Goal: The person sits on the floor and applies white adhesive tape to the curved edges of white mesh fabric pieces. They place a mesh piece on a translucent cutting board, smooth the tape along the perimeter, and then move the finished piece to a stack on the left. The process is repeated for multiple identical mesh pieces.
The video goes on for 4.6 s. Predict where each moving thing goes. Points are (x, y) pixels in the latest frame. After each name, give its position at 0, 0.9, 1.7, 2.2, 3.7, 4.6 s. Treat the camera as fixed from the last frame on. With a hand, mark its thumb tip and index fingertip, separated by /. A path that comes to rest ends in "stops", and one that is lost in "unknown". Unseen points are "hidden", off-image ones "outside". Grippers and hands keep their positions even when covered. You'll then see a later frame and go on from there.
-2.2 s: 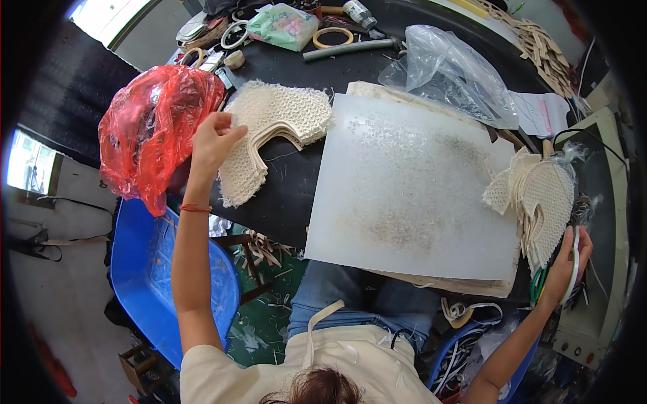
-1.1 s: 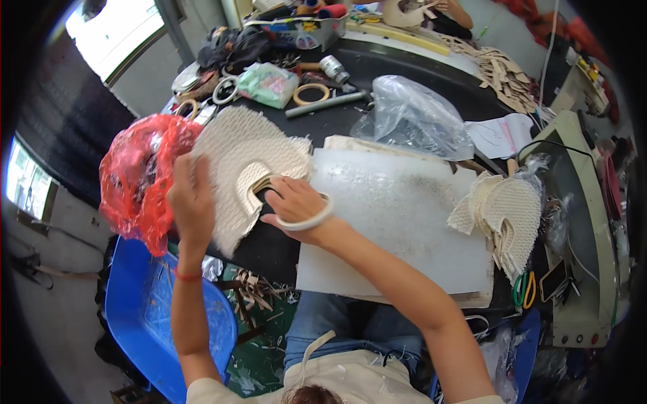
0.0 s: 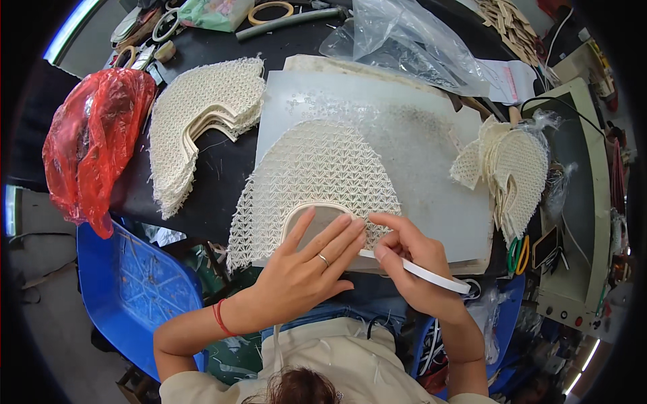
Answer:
white tape roll: (435, 277) (447, 286) (483, 296) (398, 253) (434, 204) (546, 254)
white U-shaped mesh piece: (315, 172) (318, 177) (343, 160) (370, 150) (358, 155) (523, 160)
white U-shaped mesh piece: (192, 99) (192, 99) (192, 99) (192, 99) (192, 99) (324, 164)
left hand: (346, 288)/(358, 241) (351, 284)/(375, 254) (302, 298)/(294, 264) (306, 287)/(308, 246) (272, 214)/(265, 178) (267, 191)/(285, 151)
right hand: (380, 246)/(374, 215) (409, 260)/(414, 259) (467, 240)/(465, 222) (330, 249)/(307, 223) (400, 168)/(416, 151) (539, 197)/(535, 188)

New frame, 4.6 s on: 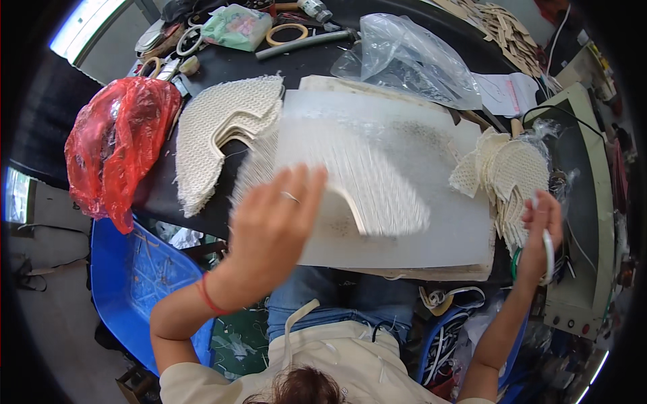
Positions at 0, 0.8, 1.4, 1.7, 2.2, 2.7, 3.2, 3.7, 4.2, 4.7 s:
white tape roll: (547, 258) (443, 254) (468, 245) (517, 271) (450, 279) (370, 262) (400, 243) (444, 232) (582, 256) (552, 248)
white U-shaped mesh piece: (334, 172) (325, 182) (328, 187) (329, 183) (352, 166) (361, 169) (358, 168) (345, 160) (557, 163) (522, 168)
white U-shaped mesh piece: (212, 109) (212, 109) (212, 109) (212, 109) (212, 109) (212, 109) (212, 109) (212, 109) (221, 104) (195, 94)
left hand: (283, 193)/(299, 158) (352, 287)/(374, 240) (352, 282)/(378, 242) (361, 288)/(386, 241) (302, 292)/(290, 260) (303, 292)/(296, 266) (313, 296)/(311, 261) (319, 285)/(317, 252) (221, 128)/(202, 107) (195, 124)/(190, 124)
right hand: (538, 201)/(534, 194) (395, 234)/(391, 202) (424, 230)/(430, 229) (485, 229)/(491, 230) (408, 231)/(400, 205) (311, 250)/(301, 220) (347, 240)/(353, 237) (408, 191)/(424, 180) (571, 209)/(574, 211) (551, 212)/(557, 215)

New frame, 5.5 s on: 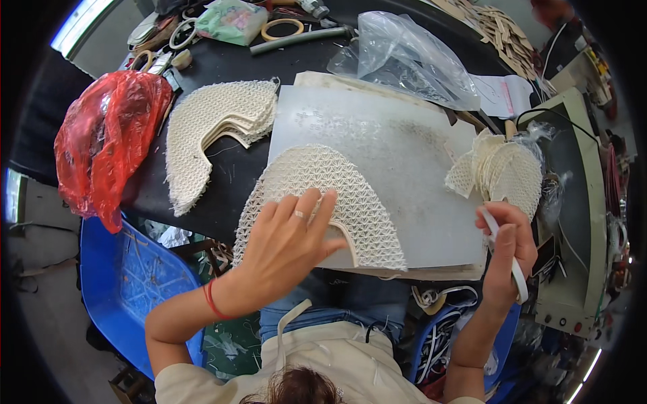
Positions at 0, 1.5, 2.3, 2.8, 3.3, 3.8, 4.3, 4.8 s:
white tape roll: (514, 269) (451, 281) (478, 286) (380, 284) (362, 268) (394, 251) (428, 207) (552, 231)
white U-shaped mesh piece: (318, 182) (309, 193) (337, 177) (361, 163) (368, 165) (363, 163) (361, 159) (523, 168)
white U-shaped mesh piece: (205, 111) (205, 111) (205, 111) (205, 111) (205, 111) (205, 111) (205, 111) (188, 86)
left hand: (332, 247)/(335, 196) (358, 283)/(377, 257) (315, 302)/(301, 255) (308, 297)/(295, 262) (308, 296)/(303, 266) (309, 283)/(306, 247) (273, 214)/(263, 185) (181, 125)/(180, 110)
right hand: (496, 223)/(483, 209) (410, 254)/(416, 251) (461, 245)/(459, 236) (326, 244)/(308, 203) (307, 244)/(303, 215) (345, 235)/(351, 236) (394, 177)/(411, 162) (548, 205)/(552, 205)

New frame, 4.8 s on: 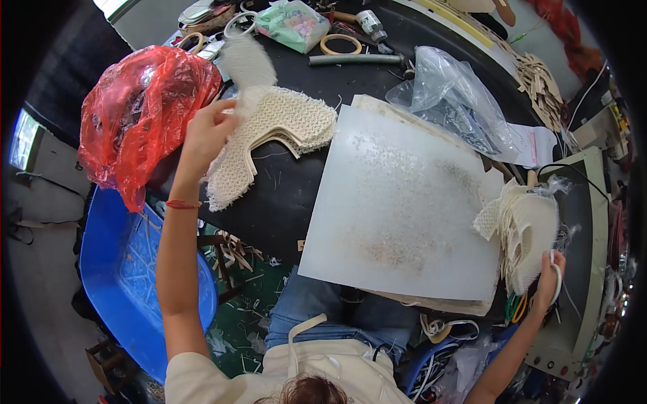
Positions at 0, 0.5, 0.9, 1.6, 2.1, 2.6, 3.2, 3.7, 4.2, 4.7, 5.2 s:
white tape roll: (555, 279) (528, 303) (467, 275) (486, 247) (530, 285) (502, 308) (459, 299) (415, 286) (438, 269) (476, 292) (469, 275)
white U-shaped mesh piece: (246, 81) (362, 198) (351, 201) (360, 207) (360, 206) (367, 203) (400, 202) (413, 202) (408, 201) (410, 199) (410, 196)
left hand: (231, 118)/(232, 102) (342, 256)/(371, 230) (375, 308)/(395, 261) (371, 302)/(399, 262) (370, 304)/(397, 264) (314, 291)/(338, 259) (334, 310)/(334, 275) (335, 310)/(333, 283) (345, 310)/(349, 281) (345, 295)/(358, 270) (339, 262)/(352, 234)
right hand: (555, 254)/(559, 255) (522, 255)/(518, 247) (421, 253)/(416, 227) (445, 247)/(448, 245) (506, 246)/(508, 245) (479, 275)/(485, 267) (440, 247)/(433, 228) (361, 267)/(357, 248) (390, 270)/(397, 261) (451, 254)/(456, 259) (461, 237)/(477, 233)

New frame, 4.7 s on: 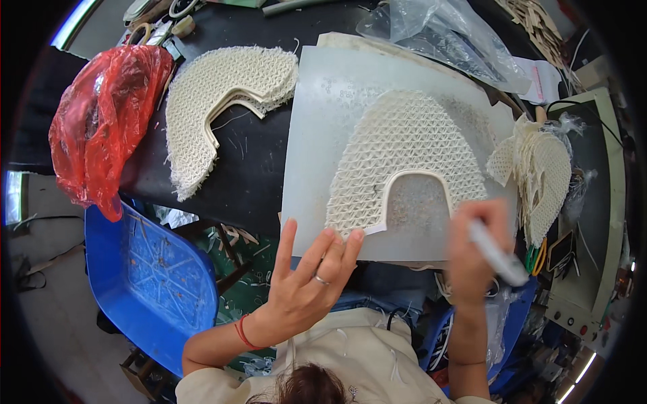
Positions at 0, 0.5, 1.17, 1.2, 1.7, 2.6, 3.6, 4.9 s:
white tape roll: (497, 255) (486, 231) (573, 248) (574, 253) (528, 244) (485, 233) (503, 269) (441, 190)
white U-shaped mesh piece: (406, 143) (403, 139) (556, 164) stops
white U-shaped mesh piece: (206, 81) (206, 81) (165, 33) (189, 29) (337, 131) (334, 163) (367, 138) (388, 130)
left hand: (344, 266)/(354, 237) (328, 232)/(338, 197) (137, 89)/(142, 60) (144, 85)/(155, 52) (278, 173)/(313, 134) (366, 268)/(394, 226) (404, 271)/(421, 199) (338, 291)/(335, 254)
right hand: (464, 208)/(470, 214) (474, 185)/(492, 180) (574, 214)/(581, 215) (576, 215)/(582, 215) (517, 196)/(519, 186) (431, 219)/(433, 198) (486, 228)/(495, 213) (381, 217)/(387, 211)

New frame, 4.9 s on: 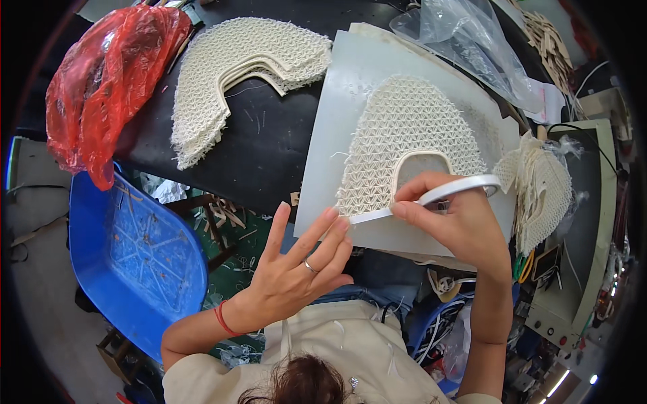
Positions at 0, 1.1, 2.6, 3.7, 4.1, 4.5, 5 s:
white tape roll: (458, 189) (525, 231) (554, 269) (488, 259) (477, 281) (524, 298) (497, 282)
white U-shaped mesh piece: (409, 126) (443, 124) (557, 181) stops
white U-shaped mesh piece: (222, 53) (222, 53) (403, 152) (371, 151) (375, 152) (372, 148) (426, 140)
left hand: (340, 282)/(345, 242) (324, 183)/(327, 141) (348, 172)/(344, 123) (376, 273)/(394, 256) (384, 263)/(414, 242) (390, 270)/(421, 241) (378, 193)/(388, 143)
right hand: (399, 209)/(403, 203) (520, 187)/(528, 183) (561, 225)/(548, 214) (445, 248)/(446, 239) (441, 249)/(449, 255) (517, 254)/(517, 256) (485, 249)/(490, 239)

